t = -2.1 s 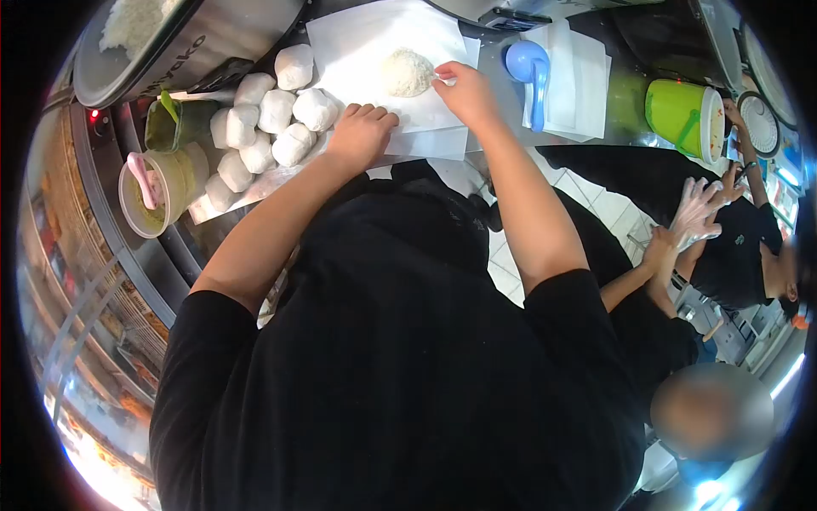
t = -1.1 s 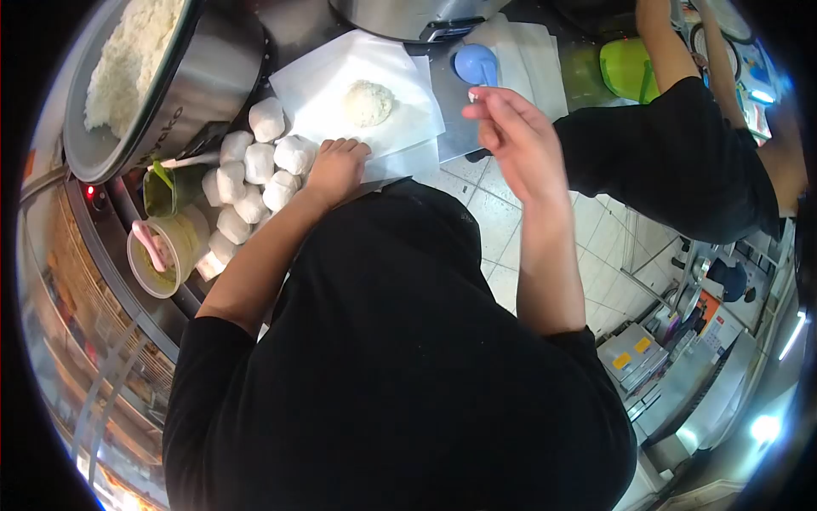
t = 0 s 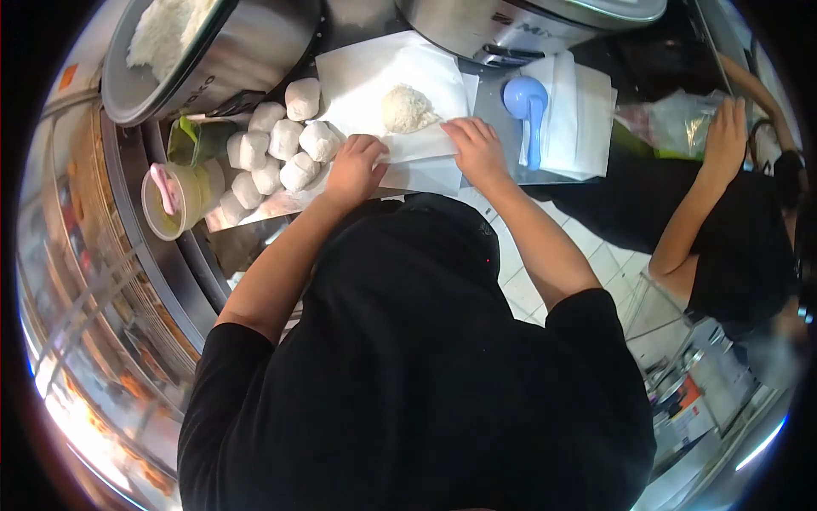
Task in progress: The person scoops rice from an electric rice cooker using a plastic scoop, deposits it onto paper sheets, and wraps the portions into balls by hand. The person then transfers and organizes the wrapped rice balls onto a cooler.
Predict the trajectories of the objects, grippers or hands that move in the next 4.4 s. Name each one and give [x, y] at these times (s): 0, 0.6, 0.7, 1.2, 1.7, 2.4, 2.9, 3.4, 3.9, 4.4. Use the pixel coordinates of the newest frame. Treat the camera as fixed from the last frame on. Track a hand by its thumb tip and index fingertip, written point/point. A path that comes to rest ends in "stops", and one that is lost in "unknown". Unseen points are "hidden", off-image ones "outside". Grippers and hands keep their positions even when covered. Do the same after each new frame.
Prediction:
rice portion in white paper: [407, 110] [407, 141] [408, 140] [409, 138] [406, 135] [410, 144] [410, 134] [412, 142] [434, 139] [413, 139]
left hand: [384, 160]/[384, 149] [375, 152]/[367, 155] [374, 137]/[366, 144] [374, 129]/[368, 105] [365, 115]/[374, 100] [380, 159]/[381, 153] [383, 134]/[376, 127] [384, 147]/[382, 139] [444, 148]/[422, 142] [418, 128]/[422, 126]
right hand: [454, 146]/[443, 122] [444, 144]/[442, 139] [439, 125]/[445, 124] [434, 123]/[433, 94] [441, 113]/[429, 98] [445, 156]/[440, 151] [439, 130]/[441, 123] [433, 154]/[441, 135] [435, 173]/[440, 155] [424, 168]/[413, 142]

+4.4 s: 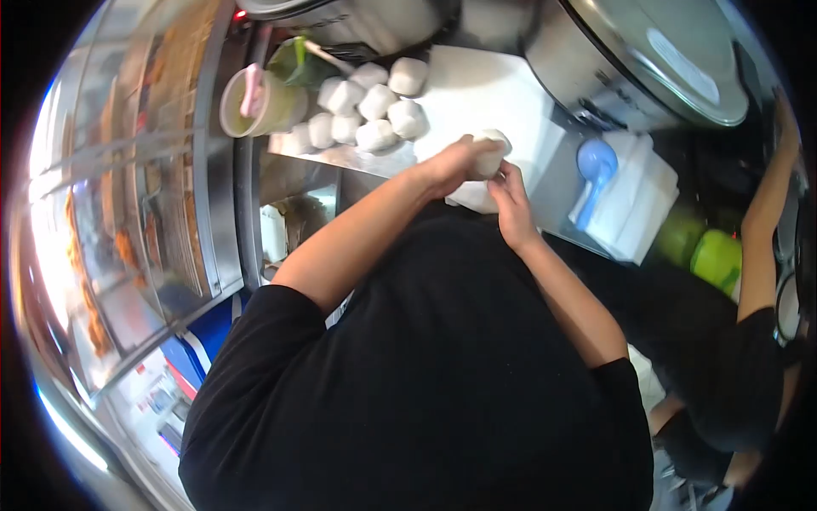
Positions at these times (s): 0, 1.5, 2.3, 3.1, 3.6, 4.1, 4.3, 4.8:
blue plastic rice scoop: [596, 169] outside outside outside [292, 0] outside outside outside
left hand: [498, 141]/[501, 144] [241, 73]/[257, 57] [249, 56]/[262, 22] [250, 55]/[265, 24] [250, 53]/[267, 25] [242, 53]/[263, 25] stops
right hand: [488, 178]/[488, 153] outside outside outside outside outside outside outside

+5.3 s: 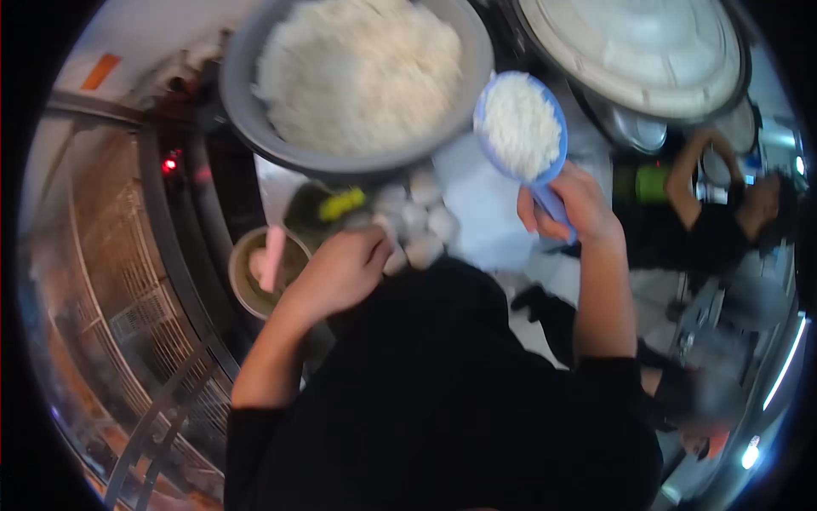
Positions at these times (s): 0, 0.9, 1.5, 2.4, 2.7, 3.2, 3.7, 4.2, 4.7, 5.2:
blue plastic rice scoop: [525, 134] [579, 203] [569, 191] stops
rice portion in white paper: hidden [513, 218] [513, 218] [513, 218] [513, 218] [510, 225] [502, 228] [505, 232] [513, 232] [522, 233]
left hand: [386, 244]/[380, 247] [488, 264]/[492, 248] [498, 241]/[495, 236] [497, 248]/[506, 232] [504, 249]/[509, 238] [496, 262]/[500, 254] [490, 224]/[478, 227] [493, 227]/[478, 231] [491, 204]/[496, 186] [495, 231]/[498, 226]
right hand: [541, 160]/[516, 180] [577, 224]/[593, 211] [614, 301]/[625, 290] [541, 248]/[540, 234] [543, 244]/[540, 235] [546, 249]/[544, 246] [531, 220]/[534, 221] [525, 229]/[531, 226] [535, 201]/[534, 184] [545, 229]/[541, 226]

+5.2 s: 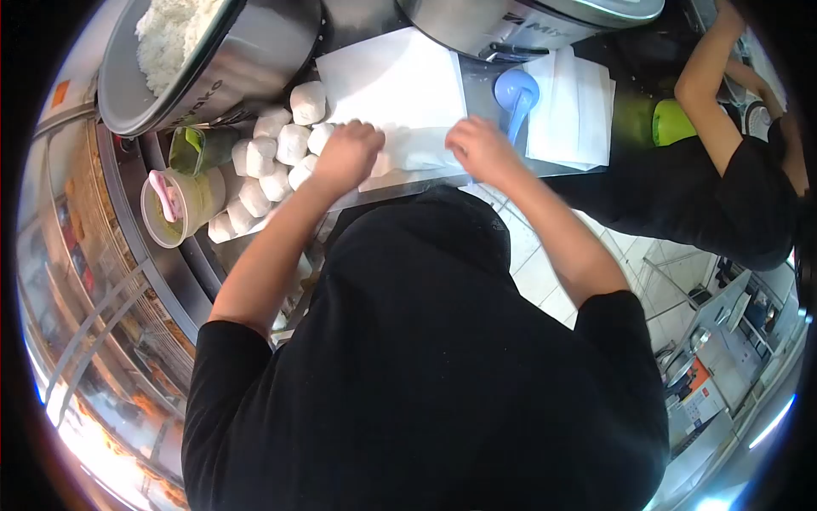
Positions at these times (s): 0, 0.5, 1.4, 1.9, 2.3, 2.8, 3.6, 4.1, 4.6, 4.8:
blue plastic rice scoop: [517, 96] [517, 96] [517, 96] [517, 96] [517, 96] [512, 97] [154, 17] outside [154, 81] [135, 38]
rice portion in white paper: [419, 148] [411, 153] [425, 145] [423, 134] [322, 210] [285, 204] [278, 205] stops
left hand: [372, 147]/[376, 139] [376, 167]/[380, 156] [405, 170]/[392, 142] [419, 139]/[422, 127] [338, 209]/[334, 175] [259, 203]/[278, 204] [135, 180]/[137, 148] [128, 169]/[135, 130] stops
right hand: [456, 145]/[449, 140] [447, 168]/[445, 157] [436, 182]/[435, 155] [447, 170]/[443, 141] [372, 226]/[340, 193] [485, 120]/[521, 100] [142, 9]/outside outside [131, 67]/[144, 64] [136, 19]/[131, 25]

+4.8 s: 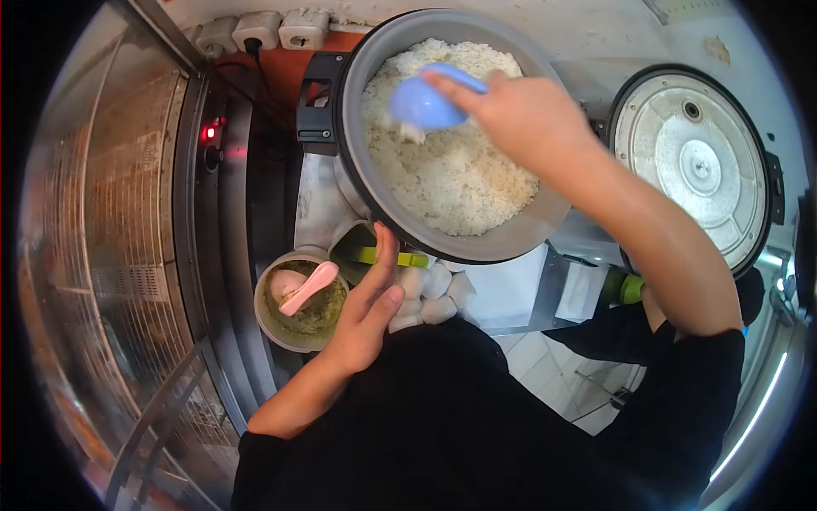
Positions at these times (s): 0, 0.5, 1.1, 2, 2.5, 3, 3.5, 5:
blue plastic rice scoop: [431, 101] [401, 142] [453, 119] [438, 185] stops
rice portion in white paper: [329, 336] [329, 336] [329, 336] [323, 339] outside outside hidden outside
rice portion in white paper: [407, 329] [407, 329] [407, 329] [407, 329] [407, 329] [407, 329] [407, 329] outside
paper-wrapped rice ball: [462, 290] [462, 290] [462, 290] [455, 291] outside outside stops
paper-wrapped rice ball: [439, 311] [439, 311] [439, 311] [439, 311] [439, 311] [439, 311] [459, 297] outside
left hand: [401, 289]/[390, 230] [398, 285]/[386, 227] [376, 285]/[386, 268] [336, 343]/[302, 337] outside outside [407, 423]/[397, 410] outside
right hand: [502, 120]/[456, 89] [434, 152]/[414, 131] [497, 146]/[478, 107] [457, 291]/[448, 273] outside outside [457, 310]/[455, 299] outside

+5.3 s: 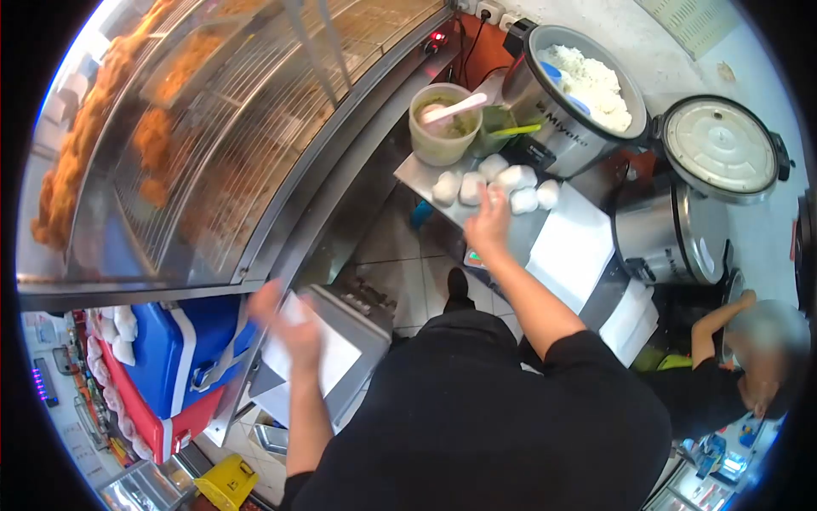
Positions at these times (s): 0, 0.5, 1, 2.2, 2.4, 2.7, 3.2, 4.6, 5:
paper-wrapped rice ball: [446, 188] [447, 185] [156, 426] hidden hidden [119, 348] stops
paper-wrapped rice ball: [523, 199] [517, 180] [205, 373] hidden hidden [120, 324] stops
paper-wrapped rice ball: [472, 189] [472, 189] [472, 189] [471, 186] [477, 198] [303, 350] [135, 366] [127, 362] [127, 362]
paper-wrapped rice ball: [512, 178] hidden hidden [523, 214] [531, 223] [455, 257] [135, 340] [130, 328] [130, 328]
paper-wrapped rice ball: [495, 201] [495, 201] [495, 201] [495, 201] [495, 201] hidden hidden [265, 359] [139, 399]
paper-wrapped rice ball: [548, 194] [548, 194] [548, 194] [548, 194] [548, 194] hidden hidden [501, 238] [151, 362]
left hand: [299, 295]/[275, 280] [454, 195]/[450, 175] [160, 410]/[145, 430] [484, 212]/[480, 176] [478, 218]/[469, 193] [329, 349]/[290, 335] [149, 362]/[123, 365] [285, 349]/[254, 349] [153, 390]/[130, 392]
right hand: [476, 213]/[482, 181] [517, 191]/[512, 165] [219, 381]/[183, 364] [518, 232]/[524, 199] [529, 235]/[529, 206] [460, 268]/[437, 238] [147, 337]/[123, 334] [512, 233]/[505, 208] [157, 366]/[134, 368]

